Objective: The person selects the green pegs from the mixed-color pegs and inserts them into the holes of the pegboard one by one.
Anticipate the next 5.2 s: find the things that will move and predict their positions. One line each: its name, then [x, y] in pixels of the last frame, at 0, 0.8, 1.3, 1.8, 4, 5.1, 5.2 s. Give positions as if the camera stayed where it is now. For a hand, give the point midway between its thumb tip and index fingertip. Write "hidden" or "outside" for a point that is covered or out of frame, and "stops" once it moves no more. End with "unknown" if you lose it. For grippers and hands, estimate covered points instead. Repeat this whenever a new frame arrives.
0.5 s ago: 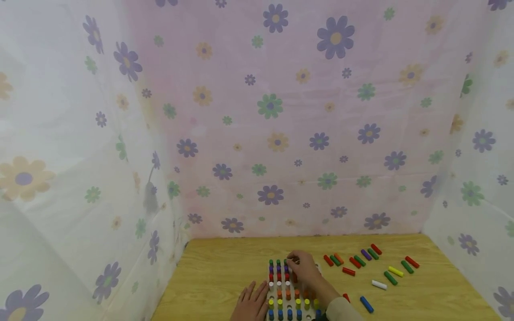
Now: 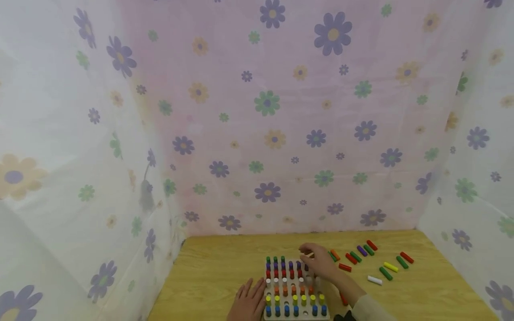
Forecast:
green peg: [402, 262] [402, 262] [402, 262] [402, 262] [405, 262] [346, 253] [340, 252]
right hand: [293, 253] [331, 253] [367, 252] [399, 255] [401, 266] [341, 253] [335, 252]

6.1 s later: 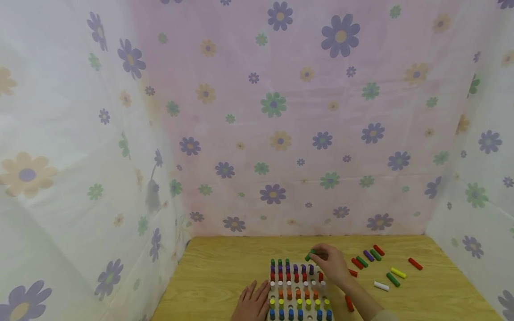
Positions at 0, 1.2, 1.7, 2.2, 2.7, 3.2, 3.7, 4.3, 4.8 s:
green peg: [309, 256] [299, 257] [299, 259] [299, 259] [296, 262] stops
right hand: [304, 253] [290, 258] [289, 259] [289, 261] [287, 261] [287, 260] [295, 251] [309, 250] [336, 255]

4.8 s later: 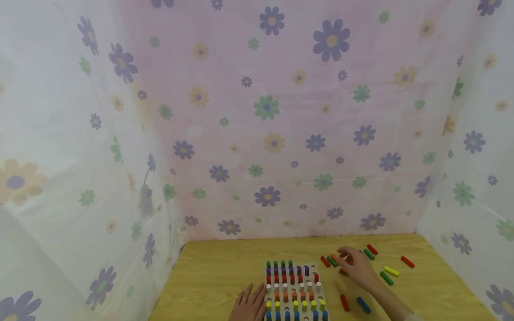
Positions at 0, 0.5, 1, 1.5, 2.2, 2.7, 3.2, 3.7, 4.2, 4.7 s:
green peg: [386, 278] [386, 278] [386, 278] [386, 278] [385, 276] [385, 276] [386, 274] [369, 269] [348, 267] [331, 266]
right hand: [331, 255] [363, 263] [382, 270] [385, 276] [382, 281] [382, 282] [384, 279] [366, 273] [344, 270] [326, 266]

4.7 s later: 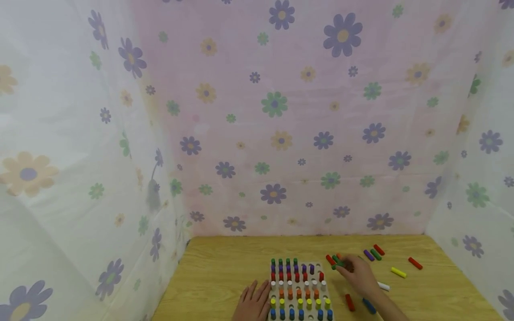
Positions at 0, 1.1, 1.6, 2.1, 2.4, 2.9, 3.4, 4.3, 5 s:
green peg: [337, 266] [308, 258] [307, 258] [306, 259] stops
right hand: [331, 265] [301, 256] [299, 256] [299, 258] [298, 258] [296, 258] [296, 259] [337, 267] [374, 255]

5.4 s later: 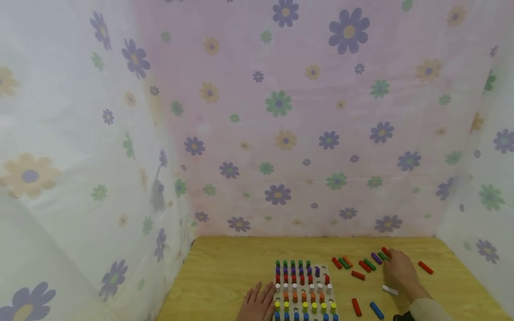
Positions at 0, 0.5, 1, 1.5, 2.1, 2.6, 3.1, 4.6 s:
green peg: [383, 257] [382, 256] [382, 256] [382, 257] [383, 251] [365, 249] [343, 254] [321, 261]
right hand: [382, 259] [381, 262] [379, 260] [379, 264] [378, 254] [359, 250] [336, 254] [313, 262]

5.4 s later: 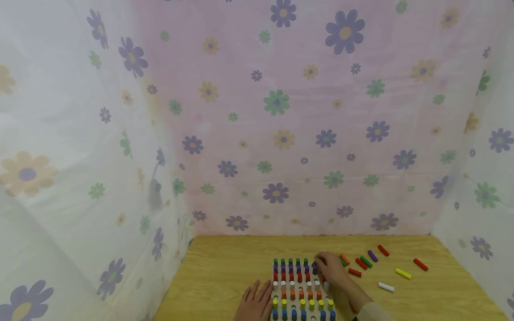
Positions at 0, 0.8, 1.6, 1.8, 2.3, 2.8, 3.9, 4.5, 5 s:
right hand: [309, 260] [308, 261] [331, 264] [339, 262] [355, 260] [363, 260] [363, 264] [364, 267] [360, 258]

